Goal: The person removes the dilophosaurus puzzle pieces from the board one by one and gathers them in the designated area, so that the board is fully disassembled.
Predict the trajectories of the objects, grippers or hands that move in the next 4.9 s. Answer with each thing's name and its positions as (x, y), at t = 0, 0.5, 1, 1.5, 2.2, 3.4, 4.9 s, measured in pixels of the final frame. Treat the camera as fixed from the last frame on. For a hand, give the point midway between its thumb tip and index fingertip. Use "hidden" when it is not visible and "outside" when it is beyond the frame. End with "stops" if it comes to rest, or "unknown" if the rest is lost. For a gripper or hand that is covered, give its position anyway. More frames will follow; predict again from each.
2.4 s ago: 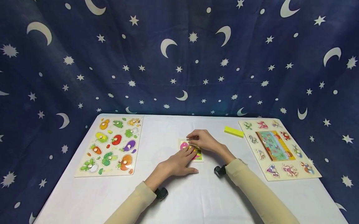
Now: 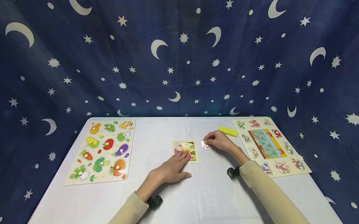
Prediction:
right hand: (205, 142) (201, 142) (186, 144) (186, 146) (185, 144) (192, 139) (205, 143)

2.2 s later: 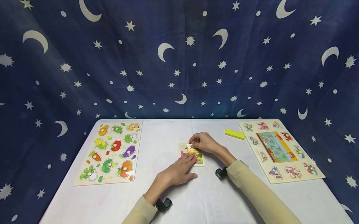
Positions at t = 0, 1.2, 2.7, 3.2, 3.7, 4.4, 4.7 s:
pale puzzle piece with small pink spot: (190, 147) (196, 142) hidden hidden hidden hidden hidden
right hand: (192, 146) (199, 141) (212, 145) (198, 147) stops

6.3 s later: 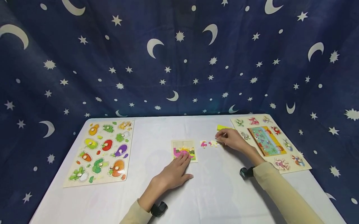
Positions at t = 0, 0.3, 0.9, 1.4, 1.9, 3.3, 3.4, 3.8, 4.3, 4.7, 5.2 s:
puzzle piece with pink dinosaur neck: (177, 151) (177, 151) (177, 150) (177, 150) (178, 149) (204, 153) stops
pink and yellow puzzle piece: (184, 150) (184, 150) (184, 150) (184, 150) (184, 150) (184, 150) (184, 150) (184, 150) (183, 150) (189, 147) (214, 151)
right hand: (218, 139) (198, 142) (177, 149) (176, 150) (177, 147) (200, 149) (196, 148) (185, 148) (184, 147) (189, 142) (214, 146)

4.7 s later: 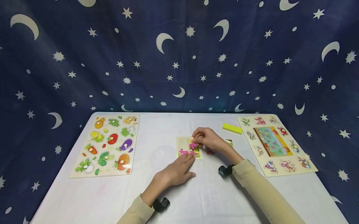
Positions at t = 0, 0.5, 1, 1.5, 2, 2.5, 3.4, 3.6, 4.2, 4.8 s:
pink and yellow puzzle piece: (194, 145) (219, 150) (221, 153) hidden hidden hidden hidden hidden (221, 152) (221, 152)
yellow and orange puzzle piece: (196, 148) (196, 148) (196, 148) (196, 148) (195, 147) (195, 147) (198, 146) (209, 147) (231, 151) (232, 153)
right hand: (195, 140) (220, 144) (221, 148) (207, 146) (195, 148) (195, 148) (200, 143) (208, 144) (230, 149) (231, 150)

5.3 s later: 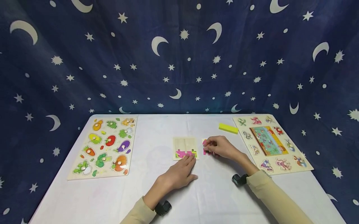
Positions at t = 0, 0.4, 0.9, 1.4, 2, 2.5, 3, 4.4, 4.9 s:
green puzzle piece with pink dinosaur chest: (179, 154) (179, 154) (179, 154) (181, 150) (206, 154) (208, 161) stops
mostly pink puzzle piece: (186, 153) (186, 153) (186, 153) (186, 153) (186, 153) (186, 153) (186, 153) (186, 152) (201, 151)
right hand: (206, 149) (186, 150) (180, 152) (182, 147) (207, 151) (210, 157) (200, 152) (185, 151) (201, 149)

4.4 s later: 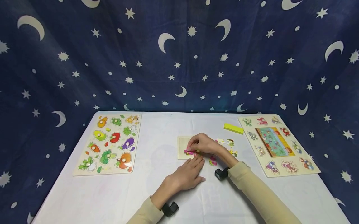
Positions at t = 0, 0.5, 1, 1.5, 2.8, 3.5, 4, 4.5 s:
mostly pink puzzle piece: (190, 152) (205, 151) (224, 160) stops
green puzzle piece with pink dinosaur tail: (198, 152) (198, 152) (198, 152) (198, 152) (198, 152) (198, 152) (213, 154) (230, 158)
right hand: (190, 150) (206, 149) (224, 157) (222, 157) (198, 153) (198, 152) (213, 150) (230, 154)

